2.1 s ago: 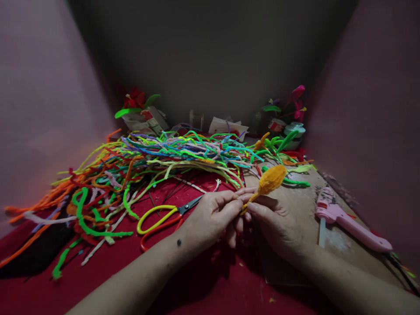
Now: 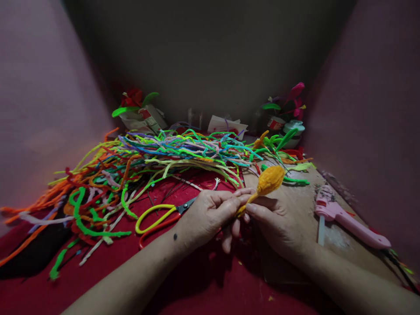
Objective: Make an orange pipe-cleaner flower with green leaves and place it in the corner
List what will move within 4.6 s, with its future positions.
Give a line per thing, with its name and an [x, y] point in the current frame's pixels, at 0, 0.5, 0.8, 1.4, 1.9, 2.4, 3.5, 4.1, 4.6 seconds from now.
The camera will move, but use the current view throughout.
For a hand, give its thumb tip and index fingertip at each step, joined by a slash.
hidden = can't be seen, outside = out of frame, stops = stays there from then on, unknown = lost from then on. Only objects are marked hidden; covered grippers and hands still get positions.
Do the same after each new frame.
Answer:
orange pipe-cleaner flower bud with stem: [267, 183] [268, 185] [266, 184] [267, 181] [266, 174] stops
left hand: [248, 199]/[247, 223] [250, 200]/[242, 227] [243, 197]/[244, 226] [244, 214]/[242, 215] [247, 202]/[245, 215] [247, 204]/[251, 217] [249, 207]/[249, 221] [248, 205]/[250, 215] [247, 203]/[250, 215]
right hand: [247, 207]/[246, 222] [246, 209]/[245, 222] [247, 208]/[246, 224] [247, 200]/[239, 197] [250, 200]/[237, 192] [249, 198]/[239, 198] [248, 201]/[238, 194] [247, 200]/[237, 201] [249, 199]/[248, 217]

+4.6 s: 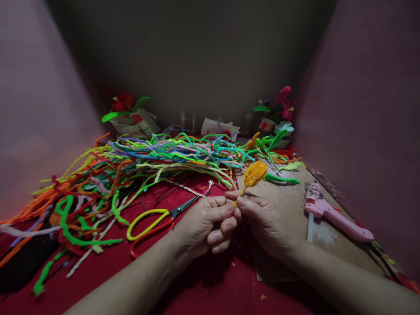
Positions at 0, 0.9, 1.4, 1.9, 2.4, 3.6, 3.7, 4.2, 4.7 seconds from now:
left hand: [237, 204]/[240, 217] [237, 201]/[239, 215] [235, 203]/[238, 214] [229, 209]/[230, 206] [234, 205]/[235, 216] [235, 202]/[242, 205] [236, 203]/[241, 209] [237, 203]/[237, 211] [230, 212]/[237, 211]
right hand: [238, 201]/[238, 218] [239, 200]/[233, 217] [237, 200]/[235, 210] [235, 202]/[231, 205] [236, 203]/[230, 212] [239, 199]/[233, 202] [239, 200]/[233, 201] [237, 201]/[232, 206] [237, 201]/[230, 201]

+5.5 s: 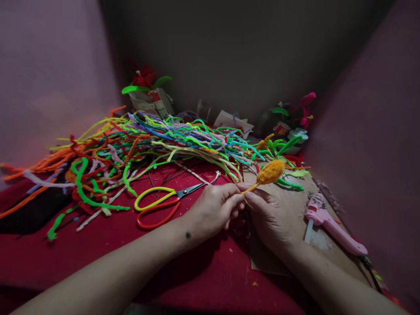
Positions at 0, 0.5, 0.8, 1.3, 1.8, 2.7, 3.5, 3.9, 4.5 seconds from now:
left hand: [244, 198]/[245, 209] [241, 196]/[250, 193] [242, 197]/[247, 202] [245, 196]/[241, 210] [244, 195]/[244, 210] [244, 197]/[243, 206] [239, 201]/[235, 199] [238, 197]/[243, 202] [245, 197]/[241, 206]

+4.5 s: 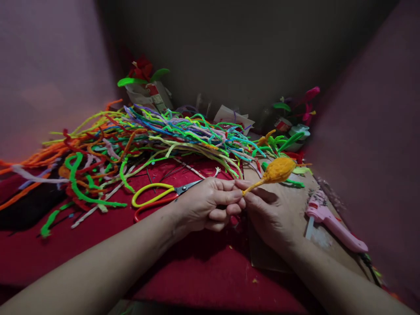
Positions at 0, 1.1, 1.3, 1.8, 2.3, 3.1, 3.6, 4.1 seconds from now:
orange pipe-cleaner flower bud with stem: [275, 171] [267, 164] [266, 164] [262, 165] [269, 169] [267, 166] [267, 168] [275, 170]
right hand: [244, 194]/[238, 185] [246, 193]/[245, 202] [246, 193]/[243, 194] [245, 191]/[245, 200] [245, 192]/[242, 198] [244, 193]/[238, 186] [244, 191]/[237, 191] [248, 189]/[245, 192]

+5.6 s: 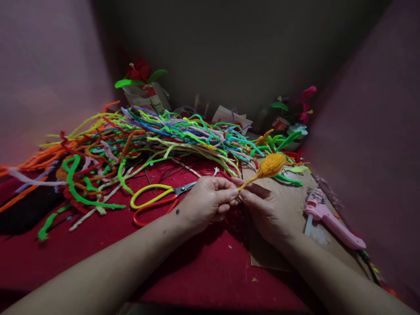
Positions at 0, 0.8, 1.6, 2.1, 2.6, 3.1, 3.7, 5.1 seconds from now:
left hand: [244, 194]/[235, 200] [241, 198]/[242, 201] [244, 192]/[240, 204] [238, 197]/[243, 193] [237, 191]/[237, 198] [241, 196]/[240, 202] [235, 191]/[236, 198] [245, 193]/[239, 205]
right hand: [241, 193]/[235, 181] [244, 194]/[250, 188] [242, 193]/[239, 186] [243, 192]/[242, 187] [240, 195]/[238, 185] [241, 195]/[239, 187] [242, 193]/[238, 189] [241, 193]/[236, 185]

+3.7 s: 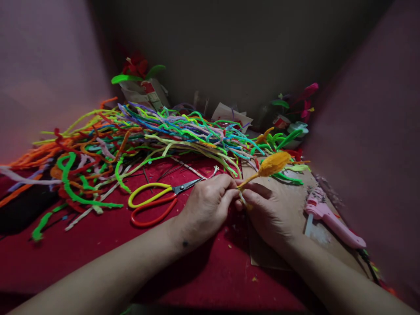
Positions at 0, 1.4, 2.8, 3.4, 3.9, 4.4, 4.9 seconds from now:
left hand: [235, 190]/[236, 197] [245, 192]/[239, 204] [236, 190]/[239, 199] [239, 192]/[236, 205] stops
right hand: [242, 192]/[238, 188] [242, 192]/[236, 184] [242, 193]/[237, 183] [241, 193]/[236, 184] [244, 190]/[240, 182] [244, 191]/[237, 179] [241, 194]/[235, 182]

